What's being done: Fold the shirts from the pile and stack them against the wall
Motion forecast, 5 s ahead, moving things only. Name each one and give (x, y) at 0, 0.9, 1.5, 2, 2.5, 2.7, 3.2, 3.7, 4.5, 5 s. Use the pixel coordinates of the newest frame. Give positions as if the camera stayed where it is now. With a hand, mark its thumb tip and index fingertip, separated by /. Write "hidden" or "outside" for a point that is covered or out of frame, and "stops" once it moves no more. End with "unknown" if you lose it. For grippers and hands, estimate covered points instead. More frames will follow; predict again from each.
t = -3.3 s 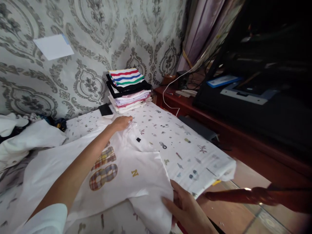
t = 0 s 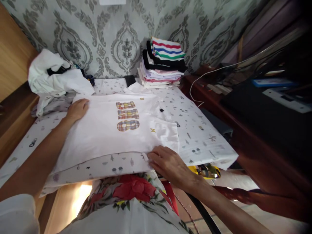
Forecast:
left hand: (87, 105)/(89, 101) (105, 111)/(107, 105) (96, 97)/(98, 96) (94, 96)/(95, 97) (86, 96)/(88, 96) (83, 98)/(85, 100) (79, 107)/(82, 109) (80, 110)/(81, 112) (81, 104)/(81, 106) (95, 110)/(91, 104)
right hand: (153, 160)/(151, 161) (137, 154)/(128, 151) (145, 86)/(146, 87) (143, 90)/(143, 88) unknown

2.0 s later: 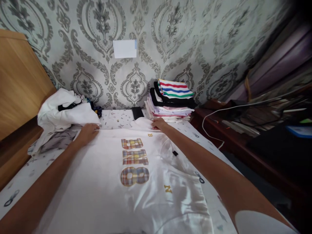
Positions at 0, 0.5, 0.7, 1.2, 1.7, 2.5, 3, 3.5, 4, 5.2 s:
white T-shirt with plaid letters: (121, 174) (119, 172) (119, 175) (118, 179) (118, 179) (122, 178) (122, 177) (122, 179) (119, 180) (121, 182)
left hand: (98, 131)/(99, 130) (89, 132)/(91, 131) (85, 135)/(87, 136) (78, 147)/(81, 146) (78, 151)/(79, 151) (81, 144)/(81, 145) (96, 148)/(92, 139) (79, 146)/(75, 138) (85, 153)/(88, 149) (146, 146)/(147, 149)

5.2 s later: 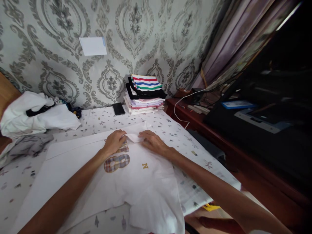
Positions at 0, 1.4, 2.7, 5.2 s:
white T-shirt with plaid letters: (105, 170) (104, 173) (105, 169) (108, 154)
left hand: (125, 135)/(127, 138) (47, 154)/(54, 154) (69, 149)/(67, 140) (40, 174)/(38, 165)
right hand: (141, 143)/(138, 138) (139, 141)/(136, 140) (126, 146)/(123, 137) (160, 153)/(160, 145)

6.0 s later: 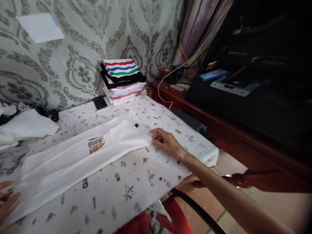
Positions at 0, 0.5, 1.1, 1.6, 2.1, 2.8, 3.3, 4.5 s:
right hand: (153, 141)/(149, 134) (164, 133)/(159, 133) (158, 144)/(158, 145) (156, 143)/(156, 143) (165, 133)/(161, 133) (152, 135)/(149, 138) (151, 143)/(150, 136) (121, 141)/(119, 130)

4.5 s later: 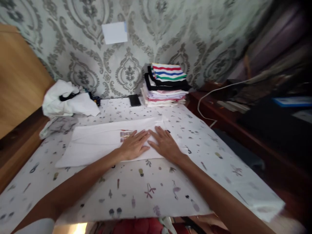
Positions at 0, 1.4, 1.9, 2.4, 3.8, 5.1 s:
white T-shirt with plaid letters: (122, 142) (123, 141) (123, 142) (127, 141) (143, 138) (142, 139)
left hand: (149, 146)/(151, 134) (72, 132)/(72, 130) unknown
right hand: (149, 142)/(149, 130) (139, 142)/(136, 138) (53, 178)/(61, 164) (74, 156)/(74, 155) (121, 142)/(124, 146) (134, 146)/(128, 135)

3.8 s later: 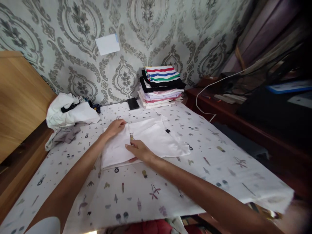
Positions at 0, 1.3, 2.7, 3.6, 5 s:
left hand: (123, 126)/(126, 125) (124, 120)/(124, 122) (112, 129)/(112, 129) (134, 155)/(134, 157) (101, 168)/(107, 168)
right hand: (122, 146)/(126, 149) (136, 148)/(129, 138) (125, 136)/(125, 129) (126, 125)/(127, 124) (128, 159)/(127, 162)

